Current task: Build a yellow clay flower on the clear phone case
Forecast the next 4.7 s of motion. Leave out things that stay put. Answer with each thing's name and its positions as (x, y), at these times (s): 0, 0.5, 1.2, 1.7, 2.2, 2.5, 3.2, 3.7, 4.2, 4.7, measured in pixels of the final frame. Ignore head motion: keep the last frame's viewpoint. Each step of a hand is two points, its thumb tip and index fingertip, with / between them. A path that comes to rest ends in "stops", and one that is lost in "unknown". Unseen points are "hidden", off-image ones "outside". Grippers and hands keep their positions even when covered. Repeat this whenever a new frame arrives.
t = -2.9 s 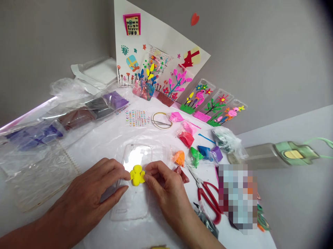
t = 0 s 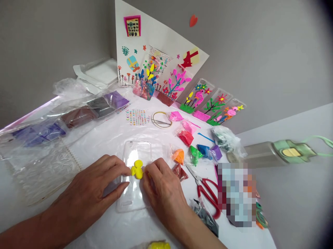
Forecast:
small yellow clay petal: hidden hidden (145, 187) (130, 192) (131, 196) (135, 194) (144, 190) (144, 190) hidden hidden
left hand: (127, 180)/(132, 176) (127, 181)/(132, 177) (129, 187)/(133, 179) (130, 194)/(138, 194) (135, 196)/(126, 199) (132, 189)/(131, 193) (126, 175)/(120, 194) (129, 180)/(130, 190) (128, 183)/(132, 186) (128, 184)/(133, 187)
right hand: (148, 174)/(144, 180) (157, 179)/(146, 175) (144, 182)/(136, 181) (130, 191)/(136, 189) (125, 205)/(125, 200) (133, 202)/(125, 185) (134, 194)/(126, 193) (132, 193)/(139, 195) (135, 188)/(136, 197) (137, 182)/(134, 192)

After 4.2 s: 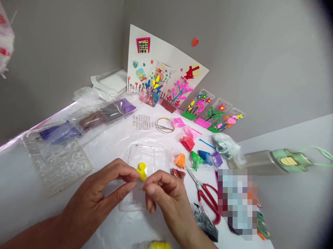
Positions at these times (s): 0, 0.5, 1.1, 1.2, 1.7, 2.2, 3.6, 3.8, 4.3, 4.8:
small yellow clay petal: hidden hidden (143, 185) (144, 184) (137, 203) (137, 238) (141, 185) stops
left hand: (135, 181)/(139, 183) (135, 181)/(139, 185) (135, 188)/(141, 184) (136, 187)/(141, 182) (143, 187)/(143, 189) (132, 173)/(130, 185) (141, 186)/(140, 193) (141, 185)/(140, 192) (141, 188)/(142, 187) (138, 189)/(137, 185)
right hand: (143, 184)/(142, 193) (145, 179)/(141, 189) (137, 188)/(138, 185) (137, 189)/(139, 183) (139, 188)/(139, 188) (128, 243)/(137, 239) (141, 186)/(140, 189) (142, 188)/(138, 190) (143, 189)/(137, 189) (143, 191)/(138, 190)

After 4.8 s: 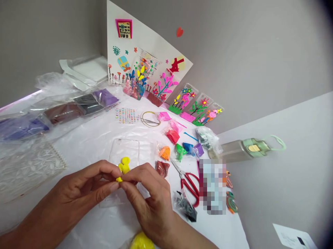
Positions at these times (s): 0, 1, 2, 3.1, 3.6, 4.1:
small yellow clay petal: (119, 180) (121, 178) (120, 181) (116, 174) stops
left hand: (119, 183)/(118, 179) (119, 178)/(121, 177) (123, 180)/(123, 184) (120, 172)/(121, 175) (120, 175)/(120, 178) (119, 174)/(118, 176)
right hand: (122, 184)/(117, 184) (124, 180)/(121, 184) (127, 178)/(121, 187) (125, 184)/(120, 172) (123, 184)/(118, 172) (123, 185)/(117, 174)

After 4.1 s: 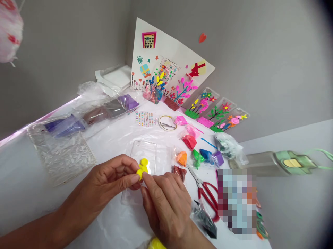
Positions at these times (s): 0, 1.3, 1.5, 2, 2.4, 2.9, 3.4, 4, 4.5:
small yellow clay petal: (139, 174) (146, 180) (145, 178) (151, 170) (150, 168) stops
left hand: (143, 175)/(141, 176) (144, 181)/(141, 185) (143, 177)/(141, 182) (139, 171)/(137, 180) (135, 174)/(131, 180) (134, 176)/(133, 182) stops
right hand: (145, 186)/(141, 174) (144, 180)/(142, 184) (143, 180)/(141, 183) (149, 173)/(148, 176) (151, 169)/(148, 173) (153, 169)/(148, 172) (154, 167)/(149, 172) (152, 169)/(148, 173) (151, 169)/(150, 173)

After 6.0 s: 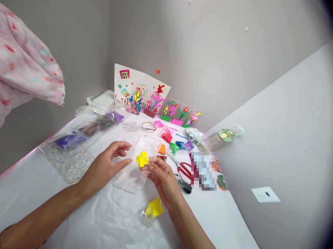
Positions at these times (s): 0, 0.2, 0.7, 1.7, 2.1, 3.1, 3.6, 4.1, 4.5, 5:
clear phone case with yellow clay flower: (139, 163) (145, 164) (144, 170) (143, 173) stops
small yellow clay petal: (147, 161) (151, 166) (150, 172) (148, 175) (148, 175) (148, 176) (147, 176) (151, 174) (149, 174) (148, 175)
left hand: (132, 157)/(130, 149) (131, 161)/(133, 152) (136, 171)/(139, 163) (138, 172)/(138, 168) (139, 173)/(138, 169) (139, 174)/(139, 171) (138, 171)/(136, 169) (136, 168)/(134, 167) (138, 173)/(137, 171) (138, 171)/(135, 174)
right hand: (148, 166)/(147, 162) (152, 172)/(152, 166) (151, 177)/(151, 172) (149, 181)/(149, 174) (150, 180)/(150, 174) (149, 182)/(150, 175) (148, 183)/(148, 175) (150, 179)/(151, 173) (149, 179)/(150, 174) (147, 180)/(148, 174)

